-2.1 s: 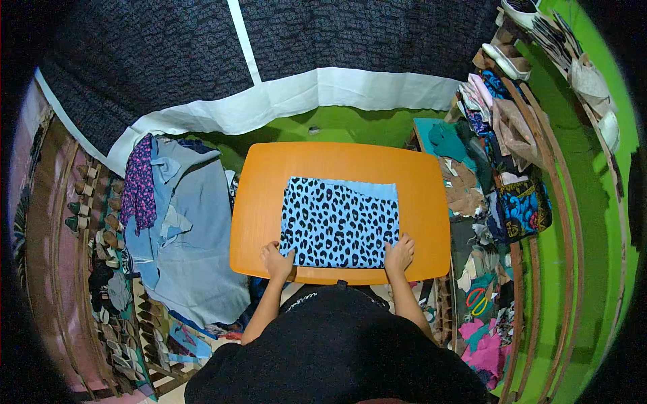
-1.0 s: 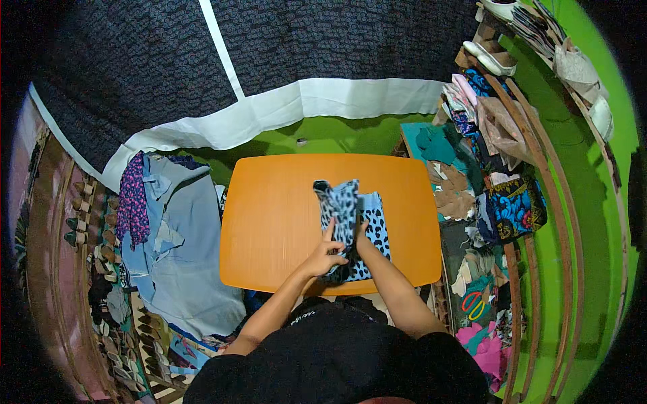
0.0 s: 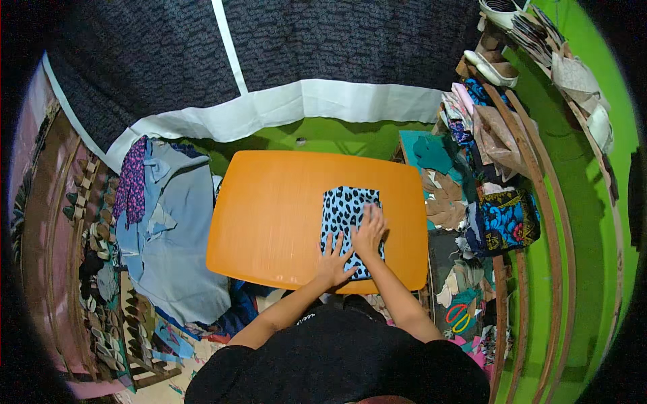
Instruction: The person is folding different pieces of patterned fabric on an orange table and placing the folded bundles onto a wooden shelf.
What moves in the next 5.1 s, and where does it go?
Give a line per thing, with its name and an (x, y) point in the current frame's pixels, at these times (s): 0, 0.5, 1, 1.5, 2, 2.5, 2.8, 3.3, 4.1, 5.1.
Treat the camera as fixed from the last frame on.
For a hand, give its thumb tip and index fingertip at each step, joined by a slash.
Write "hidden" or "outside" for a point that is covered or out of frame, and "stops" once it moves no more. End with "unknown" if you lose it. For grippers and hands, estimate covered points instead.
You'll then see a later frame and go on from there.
blue leopard-print fabric: (352, 228) (351, 235) (350, 235) (374, 285) (496, 293) (524, 222) (509, 215) stops
left hand: (358, 268)/(356, 246) (356, 271)/(356, 250) (331, 266)/(324, 254) (338, 282)/(352, 282) (470, 256)/(474, 254) (483, 229)/(475, 224) (481, 228)/(472, 224) (484, 231)/(471, 231) (394, 237)/(393, 240) (214, 290)/(216, 289)
right hand: (355, 227)/(367, 206) (337, 228)/(339, 208) (364, 242)/(388, 244) (392, 298)/(380, 294) (488, 313)/(485, 299) (530, 239)/(524, 230) (515, 226)/(509, 220) (518, 223)/(513, 216) (496, 249)/(499, 249) (247, 278)/(248, 269)

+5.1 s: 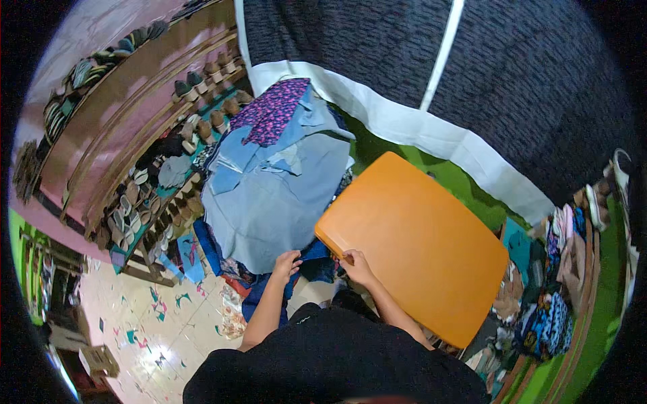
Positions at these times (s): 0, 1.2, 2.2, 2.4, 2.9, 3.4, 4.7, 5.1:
purple floral fabric: (271, 111) (270, 112) (265, 121) (256, 104) (252, 93) (225, 83) (281, 110) (375, 146)
left hand: (298, 252)/(299, 253) (274, 140)/(270, 134) (276, 171)/(274, 168) (253, 160)/(240, 156) (244, 90)/(244, 85) (206, 62)/(215, 56) (254, 83)/(265, 78) (346, 89)/(357, 90)
right hand: (342, 262)/(346, 254) (311, 202)/(314, 194) (297, 102)/(296, 103) (278, 75)/(280, 73) (259, 102)/(263, 86) (298, 109)/(301, 92) (335, 116)/(333, 113) (479, 197)/(469, 207)

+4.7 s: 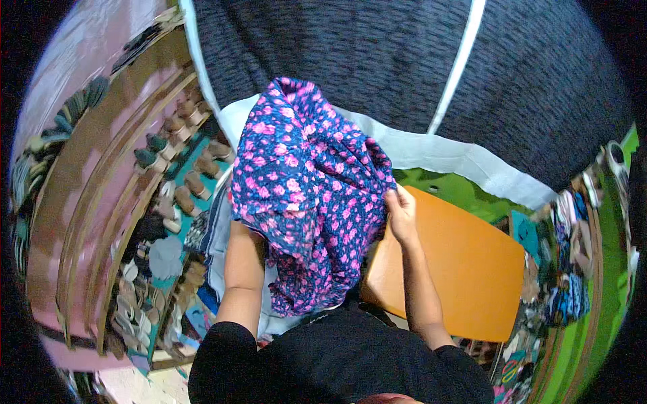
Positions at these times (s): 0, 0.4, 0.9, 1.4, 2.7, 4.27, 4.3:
purple floral fabric: (308, 192) (429, 213) (481, 244) (494, 255) (485, 212) (451, 264) (452, 262)
left hand: (268, 166)/(284, 158) (387, 151)/(399, 150) (491, 210)/(496, 209) (503, 230)/(496, 215) (447, 137)/(445, 134) (386, 298)/(382, 292) (383, 296)/(378, 290)
right hand: (385, 191)/(376, 184) (519, 235)/(512, 245) (506, 237)/(498, 234) (527, 233)/(519, 237) (543, 229)/(545, 220) (499, 309)/(502, 314) (495, 310)/(500, 318)

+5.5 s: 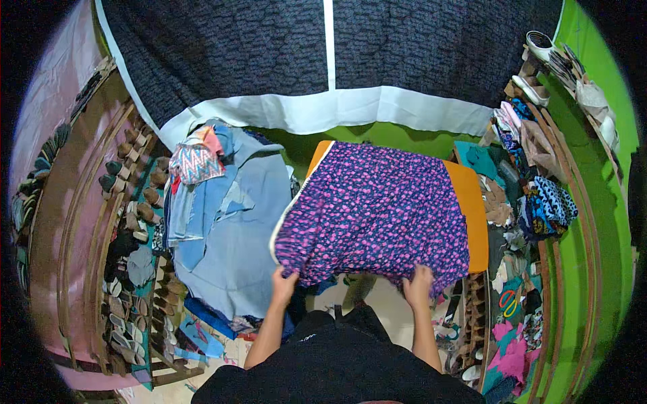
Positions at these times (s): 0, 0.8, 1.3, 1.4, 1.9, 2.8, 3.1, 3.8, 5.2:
purple floral fabric: (374, 214) (356, 245) (330, 277) (329, 285) (296, 311) (389, 353) (387, 354) (395, 390) outside
left hand: (298, 272)/(294, 264) (272, 300)/(269, 285) (223, 301)/(212, 285) (219, 305)/(205, 284) (151, 250)/(149, 238) (232, 316)/(229, 309) (205, 308)/(205, 296) (151, 322)/(143, 313) outside
right hand: (406, 281)/(418, 267) (300, 292)/(298, 275) (282, 301)/(289, 292) (281, 294)/(288, 286) (324, 350)/(326, 331) (503, 318)/(504, 312) (501, 327)/(505, 320) (541, 346)/(541, 336) (460, 367)/(481, 349)

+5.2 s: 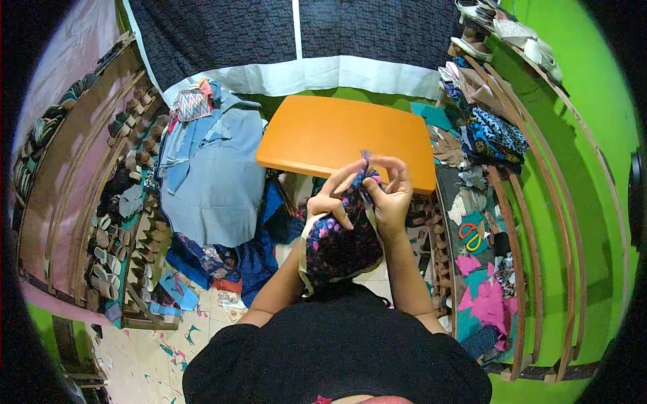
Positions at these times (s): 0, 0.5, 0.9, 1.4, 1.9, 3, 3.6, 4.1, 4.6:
purple floral fabric: (341, 242) (347, 236) (340, 234) (356, 234) (345, 224) (326, 192) (332, 139) (345, 45) (348, 11)
left hand: (352, 223)/(349, 226) (337, 208)/(342, 208) (328, 199)/(333, 210) (364, 225)/(362, 231) (316, 195)/(321, 197) (241, 154)/(244, 153) (288, 71)/(305, 81) outside outside
right hand: (364, 178)/(379, 157) (382, 182)/(381, 180) (376, 188)/(378, 187) (382, 178)/(389, 169) (385, 153)/(380, 163) (400, 184)/(401, 159) (392, 100)/(379, 108) (427, 4)/outside (430, 14)/(438, 12)

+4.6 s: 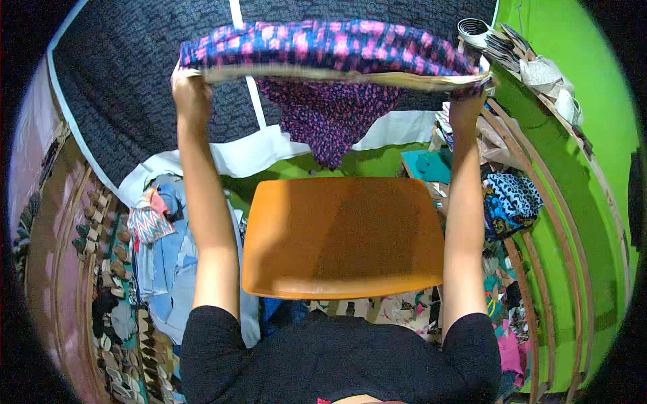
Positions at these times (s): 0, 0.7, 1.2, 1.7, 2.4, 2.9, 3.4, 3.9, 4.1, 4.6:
purple floral fabric: (334, 86) (357, 270) (358, 309) (347, 322) (347, 316) (364, 247) (353, 211) (349, 222) (349, 226) (348, 234)
left hand: (202, 64)/(206, 46) (266, 325)/(271, 314) (259, 366)/(268, 359) (246, 366)/(249, 362) (218, 349)/(220, 341) (222, 252)/(223, 244) (294, 140)/(287, 140) (320, 234)/(303, 220) (311, 254)/(290, 249) (310, 282)/(306, 278)
right hand: (459, 74)/(466, 66) (428, 290)/(427, 281) (444, 326)/(436, 323) (434, 345)/(441, 335) (466, 323)/(471, 312) (478, 239)/(473, 229) (413, 163)/(415, 163) (386, 228)/(401, 216) (390, 243)/(409, 234) (399, 258)/(404, 257)

